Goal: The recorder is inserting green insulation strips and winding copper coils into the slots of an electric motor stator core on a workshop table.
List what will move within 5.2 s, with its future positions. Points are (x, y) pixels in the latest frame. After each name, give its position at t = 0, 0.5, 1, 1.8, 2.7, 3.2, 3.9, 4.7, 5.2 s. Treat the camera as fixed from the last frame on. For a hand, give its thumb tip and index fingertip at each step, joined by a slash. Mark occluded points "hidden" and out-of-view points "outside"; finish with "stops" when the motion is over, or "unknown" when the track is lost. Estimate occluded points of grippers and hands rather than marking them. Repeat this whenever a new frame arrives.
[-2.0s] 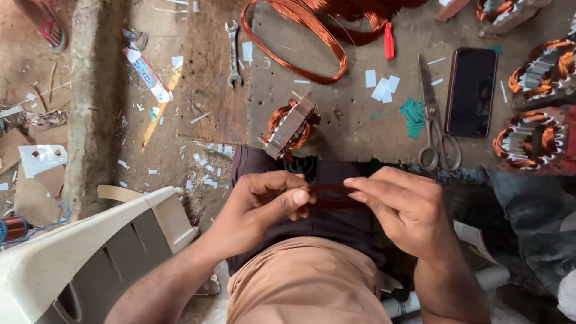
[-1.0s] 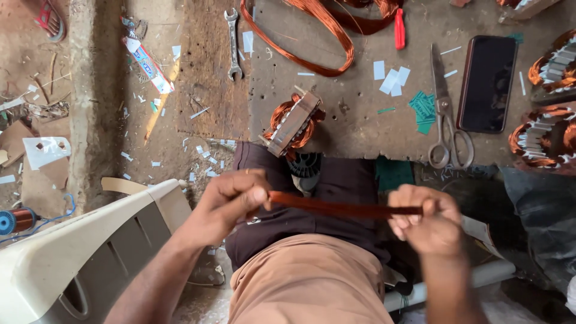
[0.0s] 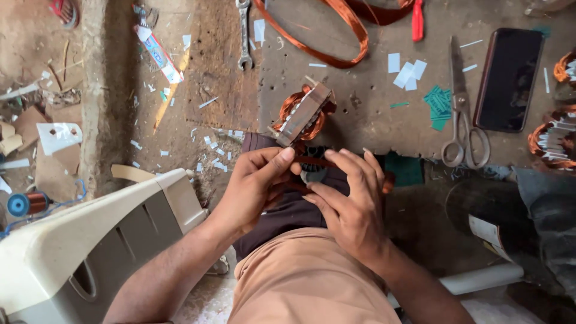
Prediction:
small copper wire coil loop: (320, 173) (326, 164) (356, 182) (346, 134) (330, 124) (335, 130) (334, 137) (352, 150) (349, 148)
green insulation strip: hidden hidden hidden hidden hidden hidden hidden (403, 120) (391, 148)
left hand: (287, 151)/(293, 174) (314, 182)/(319, 184) (279, 151)/(286, 149) (290, 125)/(297, 122) (281, 119)/(284, 114) (283, 109)/(288, 104) (279, 108)/(295, 102) (284, 110)/(292, 97) (219, 160)/(206, 163)
right hand: (311, 199)/(313, 184) (327, 198)/(328, 182) (360, 207)/(363, 198) (314, 148)/(318, 141) (321, 139)/(328, 130) (327, 135)/(329, 124) (333, 136)/(329, 125) (406, 133)/(408, 127) (392, 157)/(396, 140)

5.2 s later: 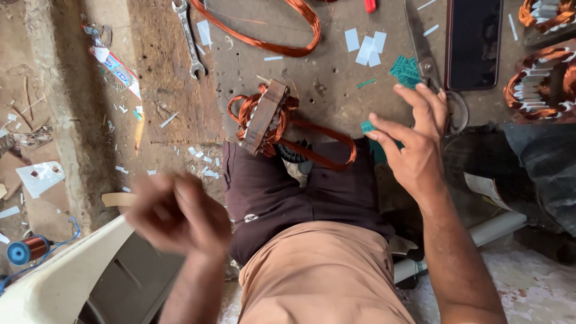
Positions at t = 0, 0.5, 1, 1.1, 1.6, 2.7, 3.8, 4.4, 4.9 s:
green insulation strip: (367, 127) (345, 167) (328, 195) (324, 205) (299, 123) hidden hidden hidden hidden
green insulation strip: hidden hidden hidden hidden hidden hidden (372, 131) (331, 183) (301, 142)
left hand: (178, 181)/(164, 188) (337, 180)/(333, 154) (319, 204)/(315, 190) (313, 214)/(308, 203) (189, 98)/(194, 89) (246, 104)/(251, 91) (337, 262)/(338, 230) (320, 187)/(322, 174) (142, 147)/(157, 156)
right hand: (370, 136)/(371, 118) (355, 167)/(360, 157) (327, 201)/(330, 184) (322, 206)/(327, 189) (296, 125)/(297, 114) (296, 126)/(290, 113) (373, 136)/(381, 106) (334, 190)/(338, 172) (303, 148)/(307, 135)

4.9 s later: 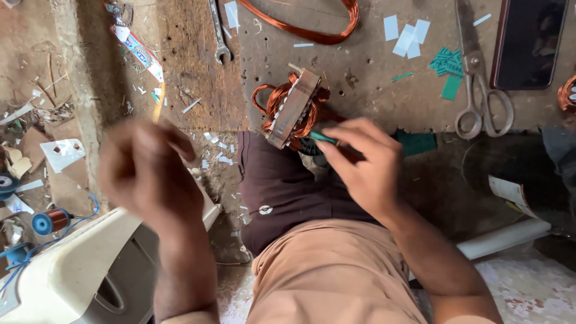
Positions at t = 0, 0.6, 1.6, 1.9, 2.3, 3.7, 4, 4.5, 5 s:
motor stator core with copper windings: (293, 108) (290, 107) (289, 107) (287, 103) (291, 108) (308, 95) stops
small copper wire coil loop: (331, 119) (331, 119) (331, 119) (331, 119) (359, 141) (413, 149) (434, 149) (366, 155) (357, 129)
green insulation strip: (322, 138) (311, 132) hidden hidden hidden hidden hidden hidden hidden
left hand: (160, 138)/(174, 147) (261, 126)/(266, 110) (262, 124)/(266, 108) (253, 103)/(258, 92) (265, 90)/(269, 80) (457, 128)/(440, 119) (468, 120)/(426, 103) (455, 125)/(428, 110) (417, 52)/(407, 33)
right hand: (324, 144)/(328, 130) (308, 135)/(314, 128) (308, 145)/(303, 134) (361, 152)/(361, 144) (386, 148)/(379, 144) (453, 152)/(452, 149) (356, 150)/(335, 129) (394, 163)/(379, 160) (360, 104)/(358, 103)

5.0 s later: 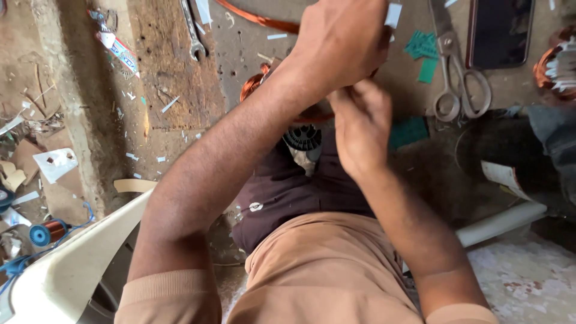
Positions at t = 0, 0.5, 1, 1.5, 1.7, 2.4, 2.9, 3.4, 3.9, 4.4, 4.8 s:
motor stator core with copper windings: (261, 81) (261, 81) (268, 100) (268, 99) (268, 99) (269, 102) (271, 102) (271, 104) (273, 105) (264, 104) (263, 104)
small copper wire coil loop: (322, 113) (356, 92) (317, 107) (311, 107) (309, 108) (310, 105) (310, 102) (303, 102) (298, 103) (297, 103) (299, 109)
left hand: (388, 33)/(377, 14) (426, 24)/(380, 16) (246, 89)/(253, 95) (255, 113)/(259, 114) (245, 116)/(258, 112) (250, 114)/(260, 108) (253, 114)/(260, 109) (254, 109)/(259, 88) (258, 107)/(262, 89) (255, 102)/(261, 90) (252, 101)/(259, 93)
right hand: (333, 90)/(332, 89) (334, 100)/(332, 74) (288, 131)/(286, 121) (286, 135)/(288, 131) (285, 134)/(285, 126) (284, 133)/(287, 127) (283, 137)/(285, 125) (287, 138)/(284, 128) (292, 137)/(281, 127) (289, 134)/(286, 131) (284, 149)/(276, 132)

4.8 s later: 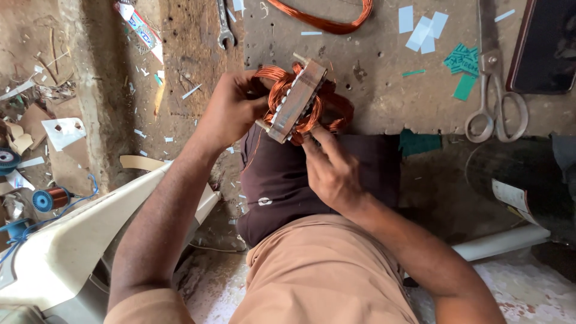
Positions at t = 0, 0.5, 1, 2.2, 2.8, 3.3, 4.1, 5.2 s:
small copper wire coil loop: (328, 110) (333, 107) (338, 129) (329, 132) (331, 139) (323, 128) (324, 127) (319, 127)
left hand: (282, 95)/(290, 89) (279, 102)/(279, 89) (271, 101)/(277, 96) (283, 100)/(298, 94) (283, 99)/(300, 92) (277, 99)/(295, 92) (282, 99)/(298, 91) (258, 91)/(281, 87)
right hand: (308, 148)/(302, 131) (337, 143)/(336, 122) (357, 146)/(372, 138) (338, 116)/(352, 103) (341, 98)/(358, 78) (335, 118)/(331, 107) (332, 119)/(328, 107) (329, 115)/(332, 108)

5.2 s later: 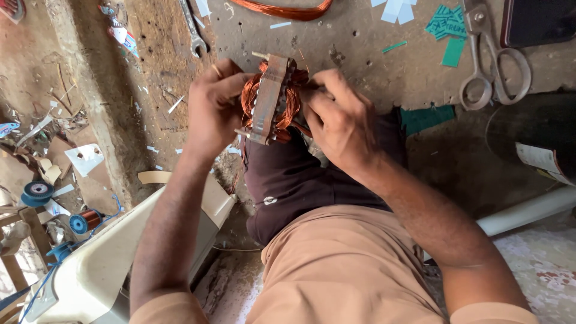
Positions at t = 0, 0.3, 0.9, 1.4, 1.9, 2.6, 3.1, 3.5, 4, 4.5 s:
motor stator core with copper windings: (269, 98) (265, 94) (266, 96) (270, 100) (266, 99) (264, 99) (248, 115) (249, 111) (264, 102) (263, 100)
small copper wire coil loop: (301, 117) (299, 116) (317, 129) (302, 109) (311, 129) (319, 124) (308, 96) (295, 90) (296, 99) (296, 95)
left hand: (238, 91)/(259, 82) (263, 81)/(264, 59) (259, 79)/(255, 57) (251, 98)/(257, 86) (276, 81)/(277, 47) (280, 96)/(283, 65) (267, 89)/(250, 59) (261, 98)/(256, 61) (275, 91)/(279, 59) (269, 81)/(262, 37)
right hand: (307, 104)/(306, 95) (306, 103)/(310, 102) (332, 112)/(331, 104) (300, 135)/(290, 124) (350, 145)/(345, 132) (352, 136)/(343, 128) (346, 146)/(330, 120) (339, 93)/(324, 69) (296, 139)/(286, 132) (290, 129)/(288, 121)

